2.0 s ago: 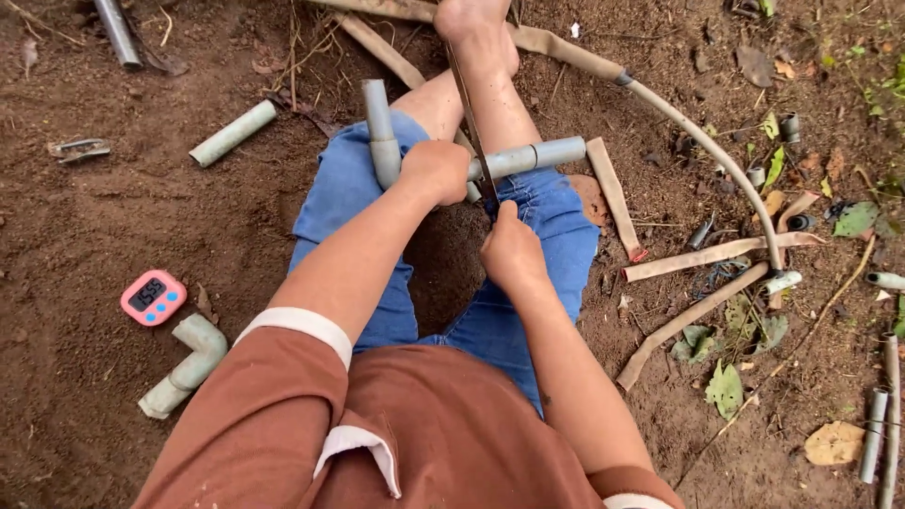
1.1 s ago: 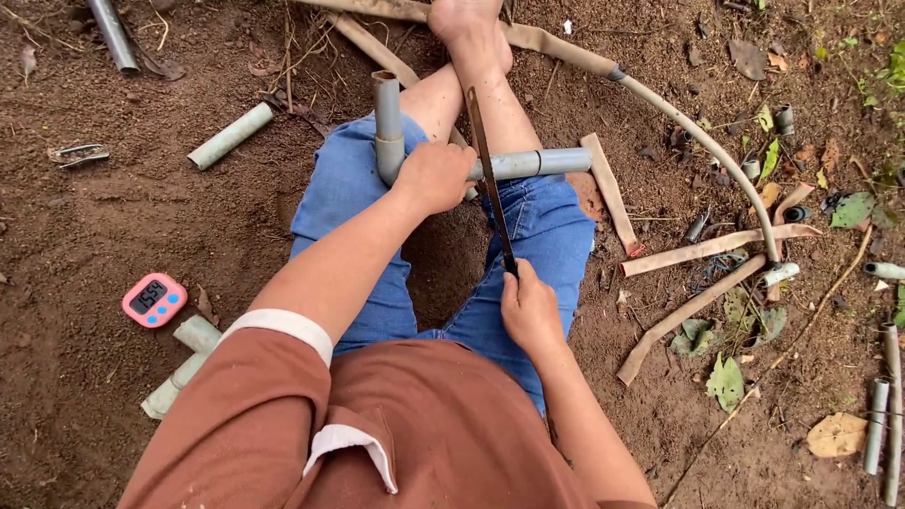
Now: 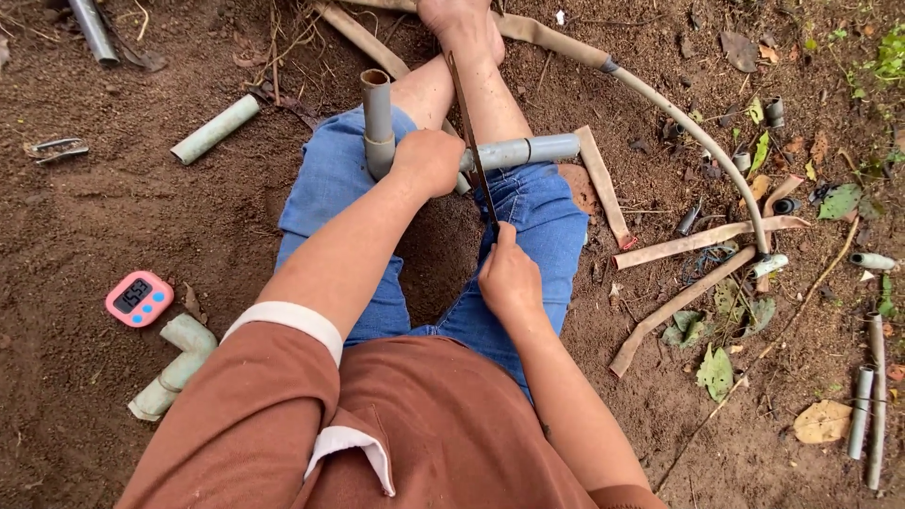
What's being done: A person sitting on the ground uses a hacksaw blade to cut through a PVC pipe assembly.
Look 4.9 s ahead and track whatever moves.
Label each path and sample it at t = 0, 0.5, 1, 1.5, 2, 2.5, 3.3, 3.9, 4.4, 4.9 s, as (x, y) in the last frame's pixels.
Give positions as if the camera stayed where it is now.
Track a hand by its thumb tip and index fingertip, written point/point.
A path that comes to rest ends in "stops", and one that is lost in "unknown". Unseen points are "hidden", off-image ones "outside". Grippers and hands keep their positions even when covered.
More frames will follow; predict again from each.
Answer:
hacksaw blade with black handle: (472, 144) (460, 111) (462, 108) (460, 108) (468, 136) (496, 147) (472, 132) (461, 118) (471, 130) (465, 117)
right hand: (497, 248)/(498, 231) (489, 218)/(492, 204) (491, 213)/(492, 196) (490, 214)/(493, 198) (501, 243)/(507, 226) (506, 245)/(498, 244) (484, 208)/(466, 223) (473, 192)/(464, 212) (478, 196)/(473, 217) (474, 181)/(466, 202)

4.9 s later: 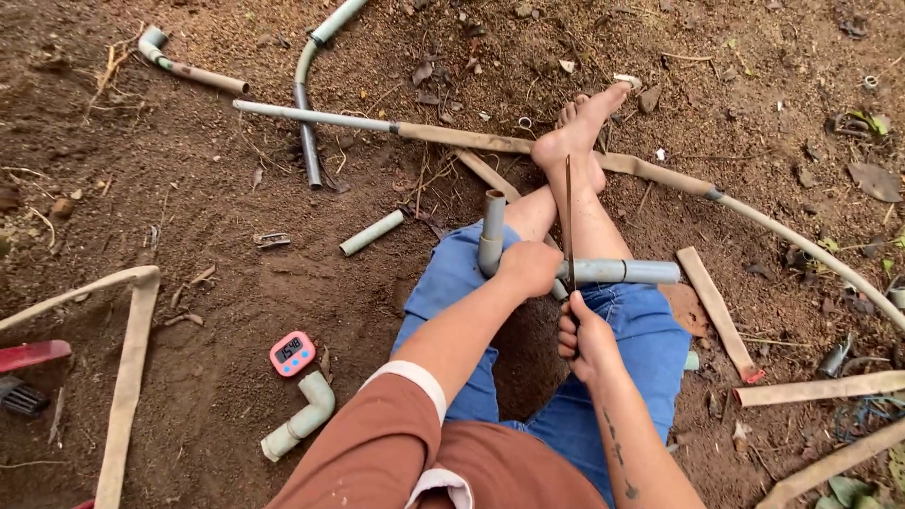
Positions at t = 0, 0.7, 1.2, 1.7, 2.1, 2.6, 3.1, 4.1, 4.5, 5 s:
grey PVC pipe assembly with elbow: (563, 270) (565, 271) (557, 250) (546, 273) (526, 247) (520, 238) (536, 238) (534, 257) (556, 263) (562, 268)
hacksaw blade with black handle: (570, 238) (572, 269) (564, 244) (569, 268) (614, 259) (621, 258) (624, 257) (583, 240) (590, 261) (576, 263)
left hand: (543, 267)/(539, 276) (545, 269)/(541, 276) (534, 251)/(535, 255) (541, 288)/(532, 274) (536, 266)/(516, 252) (525, 256)/(514, 241) (535, 253)/(526, 237) (538, 276)/(526, 262) (557, 282)/(541, 265) (567, 292)/(550, 269)
right hand: (576, 291)/(568, 309) (587, 337)/(578, 356) (580, 316)/(574, 335) (571, 321)/(558, 341) (592, 325)/(583, 331) (587, 331)/(579, 340) (591, 338)/(588, 331) (572, 334)/(592, 297) (573, 340)/(572, 331) (589, 345)/(564, 350)

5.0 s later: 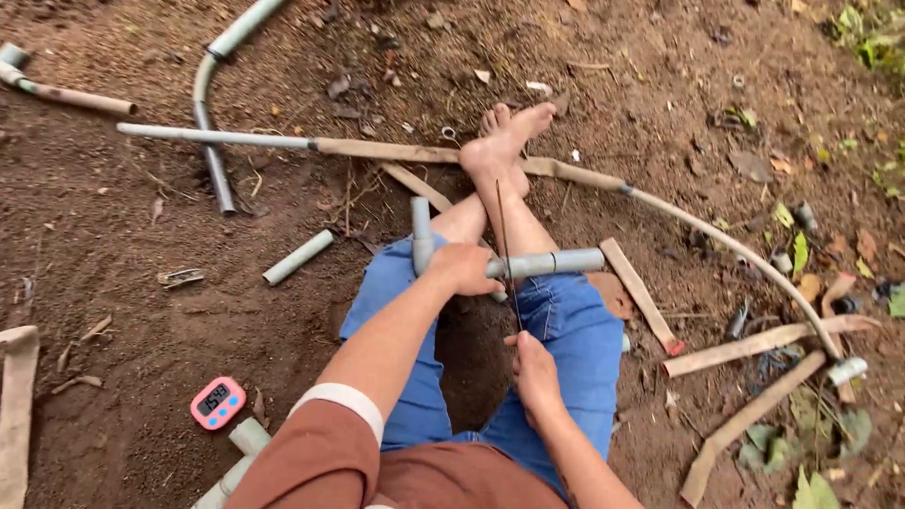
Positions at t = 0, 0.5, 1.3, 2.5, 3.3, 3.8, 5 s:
hacksaw blade with black handle: (508, 262) (514, 254) (507, 273) (502, 259) (499, 239) (500, 258) (506, 267)
left hand: (502, 290)/(484, 270) (501, 289)/(484, 272) (483, 282)/(472, 273) (473, 281)/(467, 282) stops
right hand: (527, 337)/(505, 345) (532, 331)/(511, 341) (527, 343)/(516, 357) (519, 324)/(511, 343) (508, 289)/(503, 310) (513, 319)/(507, 340) (521, 331)/(515, 354)

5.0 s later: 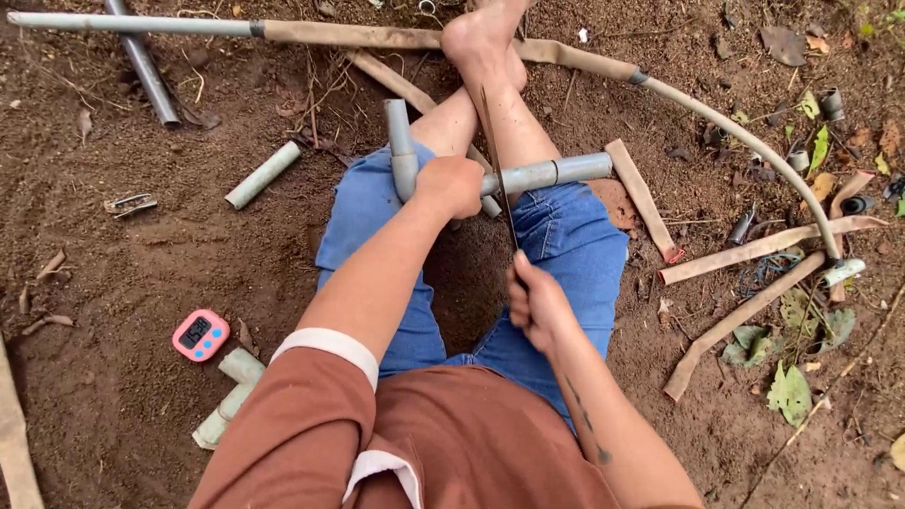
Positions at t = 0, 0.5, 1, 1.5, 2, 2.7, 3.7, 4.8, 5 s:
hacksaw blade with black handle: (501, 180) (498, 169) (500, 177) (498, 175) (498, 170) (501, 188) (509, 176) (549, 163) (502, 155)
left hand: (461, 195)/(462, 201) (464, 198)/(464, 199) (465, 198)/(465, 200) (462, 197)/(463, 196) (463, 196)/(463, 196) (462, 195)/(464, 196) (473, 193)/(471, 187) (469, 186)/(467, 166) (470, 181)/(466, 172)
right hand: (518, 252)/(511, 276) (519, 243)/(511, 266) (519, 252)/(512, 275) (516, 249)/(508, 273) (519, 246)/(511, 268) (522, 260)/(513, 283) (527, 257)/(513, 279) (546, 265)/(544, 249) (523, 250)/(530, 230)

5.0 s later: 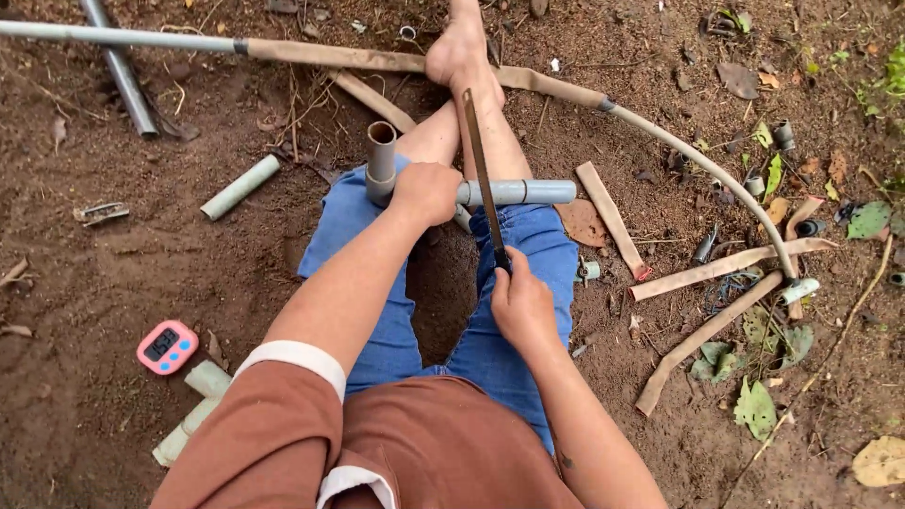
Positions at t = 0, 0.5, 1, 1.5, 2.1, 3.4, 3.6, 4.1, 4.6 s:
grey PVC pipe assembly with elbow: (464, 192) (468, 195) (467, 193) (465, 194) (464, 195) (467, 195) (467, 194) (474, 193) (485, 196)
hacksaw blade with black handle: (482, 178) (469, 170) (462, 150) (458, 138) (467, 173) (472, 180) (471, 177) (481, 179) (492, 184)
left hand: (449, 203)/(445, 194) (447, 196)/(443, 202) (441, 193)/(443, 200) (441, 191)/(442, 198) (442, 200)/(441, 207) (442, 202)/(443, 201) (443, 203)/(444, 201) (451, 201)/(450, 199) (477, 204)/(467, 204)
right hand: (502, 271)/(508, 251) (493, 257)/(496, 244) (486, 242)/(489, 231) (475, 222)/(482, 204) (490, 269)/(493, 256) (497, 238)/(472, 241) (491, 241)/(469, 241) (493, 255)/(475, 272) (510, 237)/(489, 242)

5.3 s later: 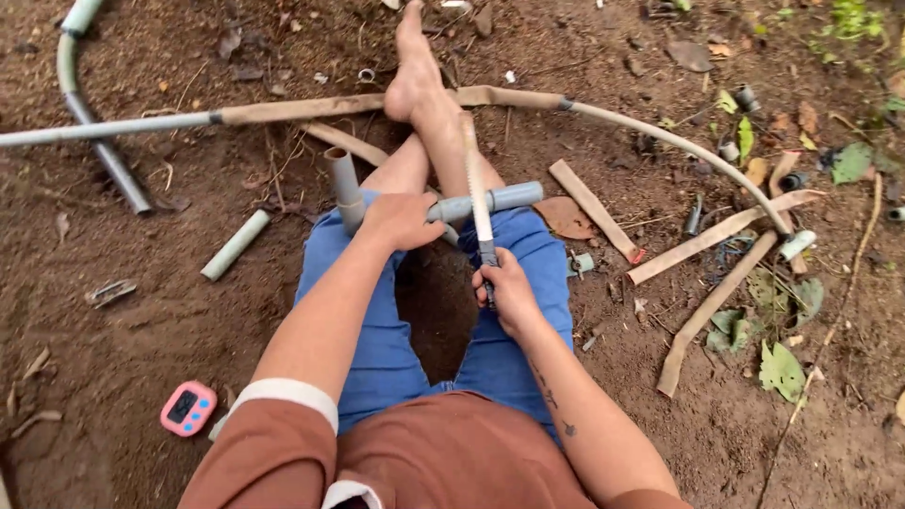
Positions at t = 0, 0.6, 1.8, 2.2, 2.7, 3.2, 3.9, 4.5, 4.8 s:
grey PVC pipe assembly with elbow: (438, 212) (439, 213) (436, 213) (432, 213) (425, 220) (416, 225) (423, 220) (433, 212) (433, 212)
hacksaw blade with black handle: (478, 195) (457, 197) (441, 206) (424, 174) (430, 184) (421, 186) (427, 178) stops
left hand: (439, 222)/(423, 218) (436, 226)/(424, 219) (434, 233)/(421, 219) (426, 233)/(415, 217) (432, 247)/(429, 213) (195, 405)/(206, 394) (459, 209)/(437, 190) (428, 234)/(418, 219) (421, 233)/(410, 223)
right hand: (485, 265)/(484, 250) (474, 284)/(470, 263) (475, 296)/(477, 275) (457, 252)/(458, 241) (449, 263)/(452, 256) (449, 269)/(451, 258) (453, 269)/(455, 257) (459, 267)/(463, 246) (459, 266)/(463, 247)

